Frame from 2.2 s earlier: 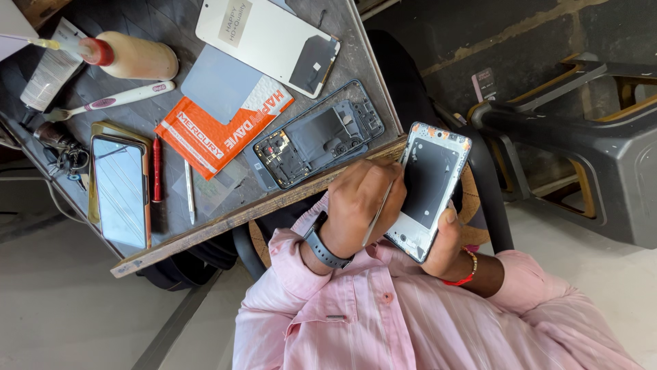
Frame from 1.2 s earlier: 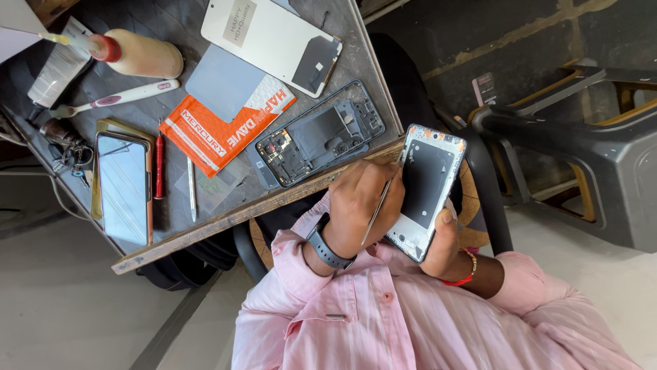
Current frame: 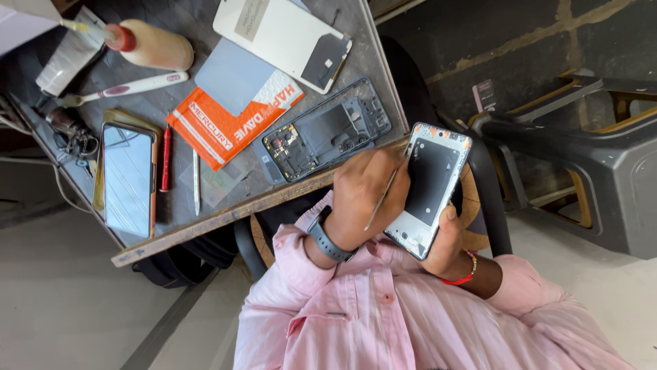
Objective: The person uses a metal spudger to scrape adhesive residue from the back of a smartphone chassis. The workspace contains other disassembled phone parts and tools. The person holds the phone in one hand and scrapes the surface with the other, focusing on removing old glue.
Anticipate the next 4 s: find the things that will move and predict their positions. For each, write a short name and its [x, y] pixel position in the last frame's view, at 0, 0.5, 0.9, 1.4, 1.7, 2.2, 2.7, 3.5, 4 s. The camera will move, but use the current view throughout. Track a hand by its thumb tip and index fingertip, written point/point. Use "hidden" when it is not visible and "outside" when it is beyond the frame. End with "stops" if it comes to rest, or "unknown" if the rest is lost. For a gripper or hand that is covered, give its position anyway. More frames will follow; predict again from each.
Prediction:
thin metal scraping tool (tweezers): [384, 194] [379, 208] [389, 202] [374, 207] [379, 205] [376, 211] [380, 210] [383, 209] [378, 216]
left hand: [403, 169]/[401, 168] [400, 173]/[400, 169] [406, 170]/[405, 161] [399, 183]/[391, 177] [399, 178]/[397, 172] [396, 183]/[396, 174] [397, 179]/[400, 170] [397, 176]/[399, 165] [397, 186]/[396, 180]
right hand: [456, 206]/[393, 190] [438, 214]/[396, 200] [453, 210]/[387, 203] [390, 246]/[386, 205] [448, 210]/[389, 202] [379, 248]/[386, 210] [377, 250]/[383, 207] [379, 245]/[378, 215] [386, 244]/[380, 211]

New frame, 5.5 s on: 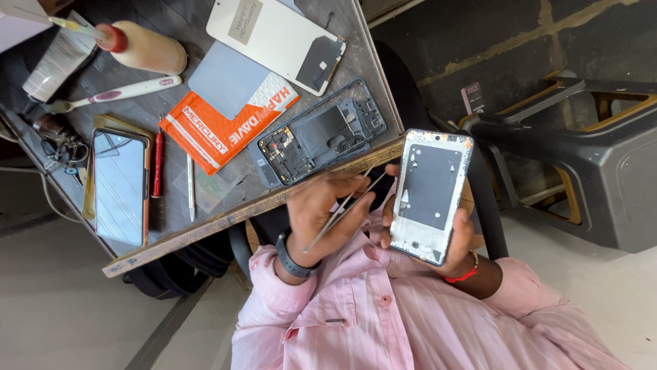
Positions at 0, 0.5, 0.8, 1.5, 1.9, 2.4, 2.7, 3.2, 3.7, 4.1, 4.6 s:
silver phone chassis with black pad: [431, 196] [424, 193] stops
thin metal scraping tool (tweezers): [344, 209] [379, 209] [380, 205] [377, 197] [379, 199] [384, 195] [382, 198] [381, 202] [377, 204] [385, 200] [380, 206]
left hand: [371, 196]/[358, 187] [401, 177]/[396, 167] [400, 173]/[396, 163] [402, 165]/[398, 163] [398, 165]/[395, 163] [400, 165]/[401, 162] [401, 169]/[401, 164] [400, 164]/[399, 158] [398, 171]/[398, 167] [402, 161]/[403, 152] [404, 166]/[402, 159]
right hand: [469, 211]/[396, 168] [455, 208]/[388, 197] [432, 218]/[386, 197] [449, 208]/[383, 207] [449, 212]/[383, 215] [449, 207]/[384, 208] [450, 210]/[385, 209] [445, 210]/[383, 209] [445, 214]/[385, 211] [442, 212]/[382, 218] [450, 211]/[387, 207]

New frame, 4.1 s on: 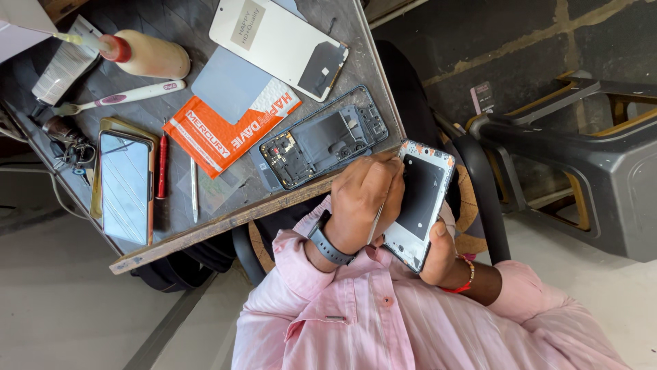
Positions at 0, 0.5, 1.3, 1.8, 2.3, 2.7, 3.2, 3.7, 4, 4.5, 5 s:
silver phone chassis with black pad: [418, 205] [420, 207] [419, 206] [429, 230] [454, 238] [449, 210] [437, 212] [435, 212] [438, 209] [450, 203] [462, 198]
thin metal scraping tool (tweezers): [380, 210] [375, 216] [370, 198] [335, 199] [357, 209] [346, 207] [362, 202] [371, 208] [372, 205] [366, 193] [365, 197]
left hand: [398, 171]/[398, 163] [400, 176]/[397, 170] [397, 171]/[389, 161] [382, 182]/[370, 172] [383, 178]/[383, 173] [374, 191]/[364, 174] [387, 190]/[368, 190] [390, 188]/[376, 185] [391, 187]/[378, 185] [390, 174]/[373, 175] [388, 183]/[373, 178]
right hand: [440, 221]/[381, 225] [448, 221]/[385, 215] [451, 219]/[390, 209] [481, 229]/[387, 211] [402, 260]/[485, 241] [391, 226]/[464, 197] [381, 225]/[447, 205] [379, 225]/[446, 204] [384, 228]/[447, 206] [395, 231]/[462, 187] [413, 223]/[482, 176]

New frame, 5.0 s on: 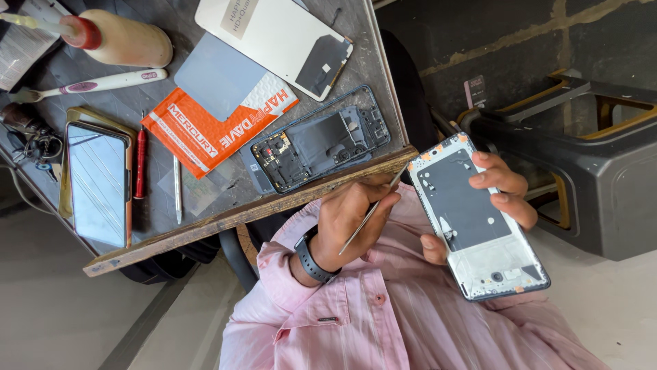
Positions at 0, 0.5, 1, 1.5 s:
right hand: [420, 237]/[499, 199] [416, 246]/[497, 206] [406, 245]/[486, 212] [420, 247]/[492, 191]

